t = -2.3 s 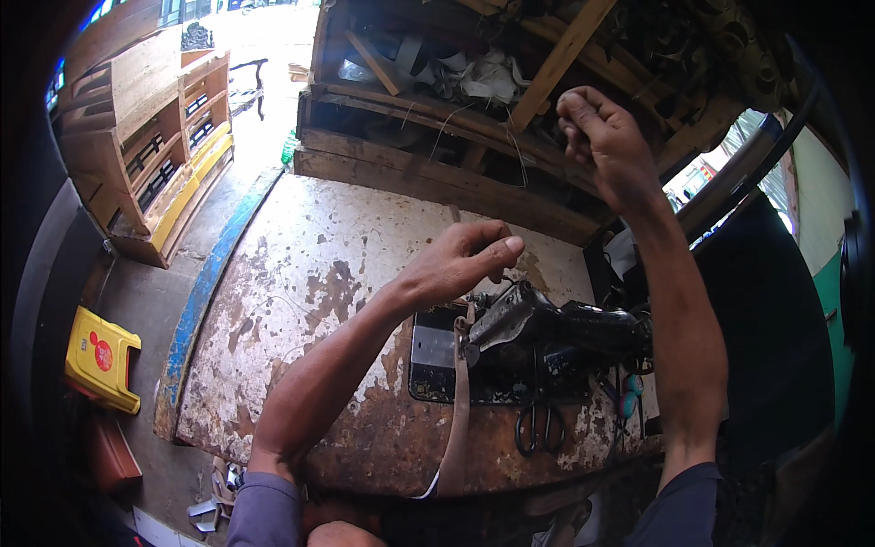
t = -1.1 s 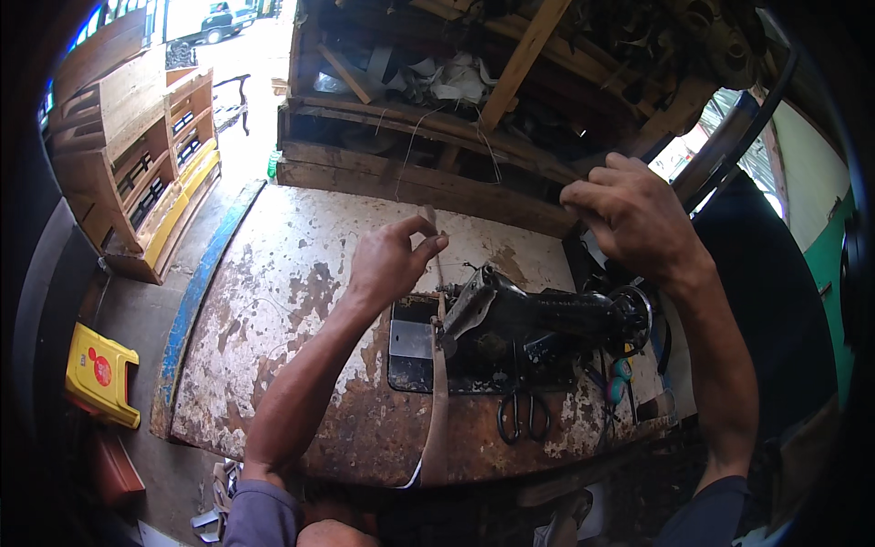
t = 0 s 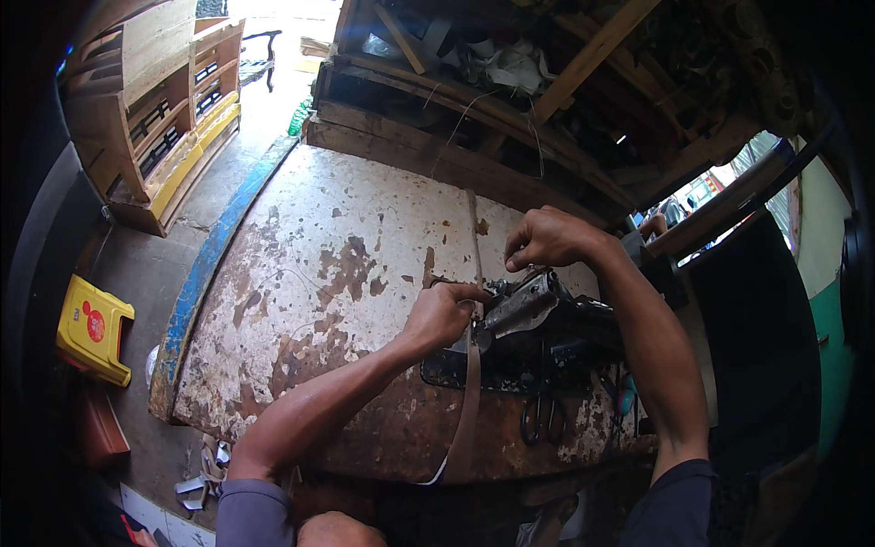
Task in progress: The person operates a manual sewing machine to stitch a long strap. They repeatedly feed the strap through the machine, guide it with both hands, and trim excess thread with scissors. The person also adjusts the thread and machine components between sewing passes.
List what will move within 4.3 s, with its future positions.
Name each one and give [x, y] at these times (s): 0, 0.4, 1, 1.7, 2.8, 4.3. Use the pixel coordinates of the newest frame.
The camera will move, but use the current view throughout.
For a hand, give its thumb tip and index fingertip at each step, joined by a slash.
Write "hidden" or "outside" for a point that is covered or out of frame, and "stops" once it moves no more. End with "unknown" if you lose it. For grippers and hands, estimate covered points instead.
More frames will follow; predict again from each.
thin sewing thread: [498, 280] [500, 282] [501, 268] [560, 259] [571, 276] [603, 276]
left hand: [469, 305]/[483, 298] [474, 309]/[486, 303] [487, 267]/[494, 264] [504, 242]/[508, 255] [499, 248]/[489, 249] [485, 320]/[467, 317]
right hand: [513, 269]/[507, 262] [514, 274]/[508, 267] [515, 273]/[507, 268] [620, 261]/[610, 254] [649, 285]/[644, 278] [698, 281]/[695, 273]

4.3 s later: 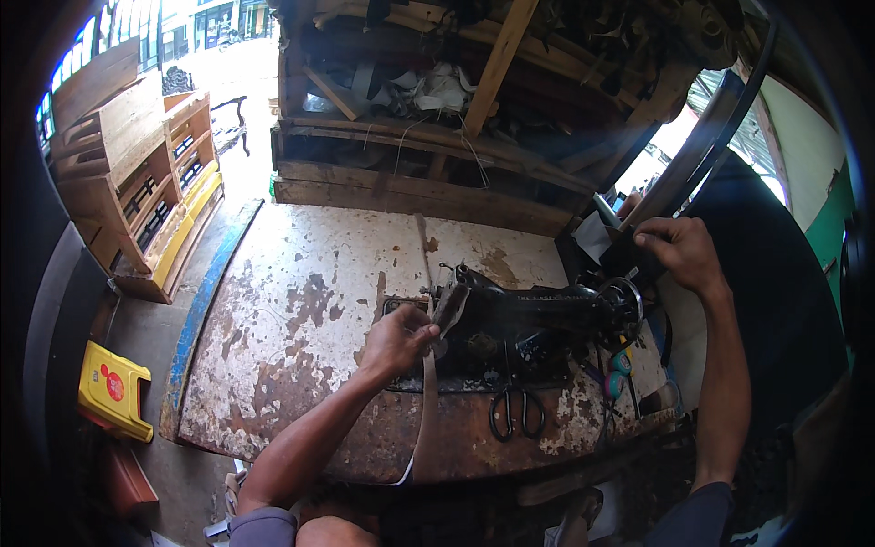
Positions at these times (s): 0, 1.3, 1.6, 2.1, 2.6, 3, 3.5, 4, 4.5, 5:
long brown strap: [429, 369] [429, 369] [429, 369] [429, 369] [429, 369] [428, 342] [431, 345] [430, 352] [430, 354] [431, 360]
thin sewing thread: [540, 261] [541, 266] [546, 279] hidden hidden hidden hidden hidden hidden hidden
left hand: [439, 327]/[425, 328] outside/[447, 532] outside [416, 389]/[412, 379] [429, 287]/[407, 298] [433, 236]/[425, 246] [402, 248]/[395, 247] [423, 395]/[432, 371] [432, 441]/[445, 417] [427, 415]/[435, 390]
right hand: [646, 239]/[643, 232] [630, 259]/[629, 253] [631, 291]/[627, 282] [609, 394]/[617, 376] [447, 335]/[448, 333] [421, 403]/[432, 383] [449, 370]/[455, 364] [442, 315]/[444, 293] [573, 349]/[566, 344] [611, 261]/[616, 267]

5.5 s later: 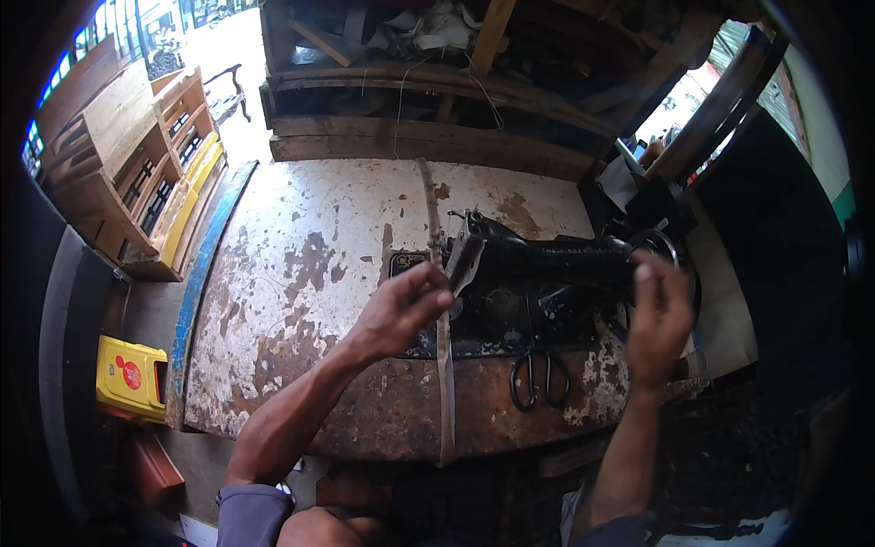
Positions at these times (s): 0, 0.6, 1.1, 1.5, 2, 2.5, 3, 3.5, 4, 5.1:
black-handled scissors: [537, 357] [537, 357] [529, 368] [539, 405] [416, 406] [545, 373] [551, 363] stops
thin sewing thread: hidden hidden [437, 310] [427, 301] [426, 307] [434, 302] [440, 298] [445, 295] [444, 296] [451, 299]
left hand: [451, 297]/[442, 303] [467, 395]/[482, 388] [422, 317]/[425, 313] [406, 302]/[410, 298] [410, 311]/[407, 300] [397, 528]/[403, 500] [386, 484]/[415, 455] [434, 305]/[435, 303] [433, 304]/[434, 301] [437, 306]/[442, 303]
right hand: [646, 271]/[636, 261] [516, 417]/[509, 404] [522, 399]/[538, 356] [515, 443]/[525, 399] [450, 429]/[391, 411] [537, 398]/[558, 362] [477, 388]/[494, 358] [474, 391]/[481, 368] stops

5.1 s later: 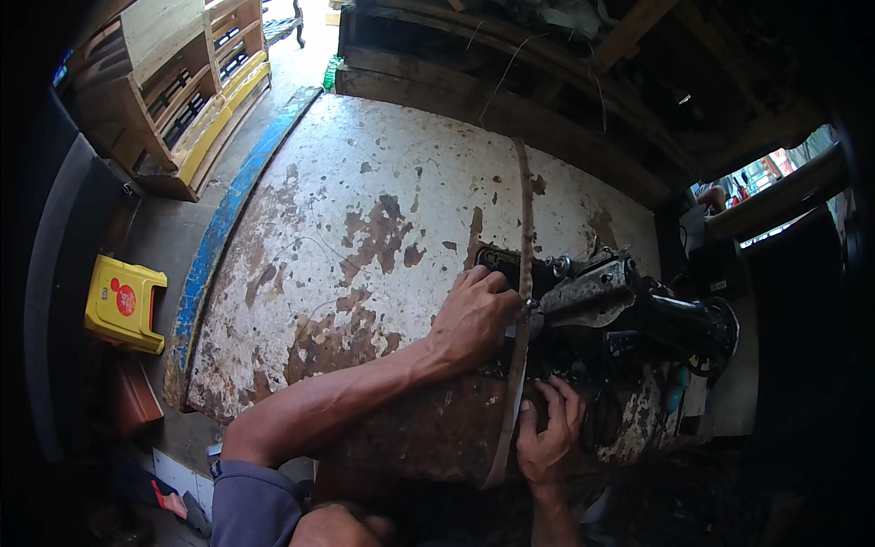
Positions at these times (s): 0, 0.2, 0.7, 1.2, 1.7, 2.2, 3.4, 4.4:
sewing machine handwheel: [714, 335] [714, 335] [714, 335] [714, 335] [714, 335] [714, 335] [707, 330] [697, 325]
left hand: [510, 311]/[515, 308] [513, 308]/[516, 303] [515, 309]/[517, 303] [508, 307]/[513, 303] [510, 309]/[514, 304] [515, 309]/[516, 305] [503, 370]/[515, 338] [497, 369]/[508, 335]
right hand: [526, 406]/[539, 385] [526, 403]/[539, 382] [544, 329]/[553, 320] [543, 333]/[552, 323] [542, 332]/[551, 326] [539, 327]/[547, 321] [755, 300]/[752, 299] [729, 308]/[719, 303]

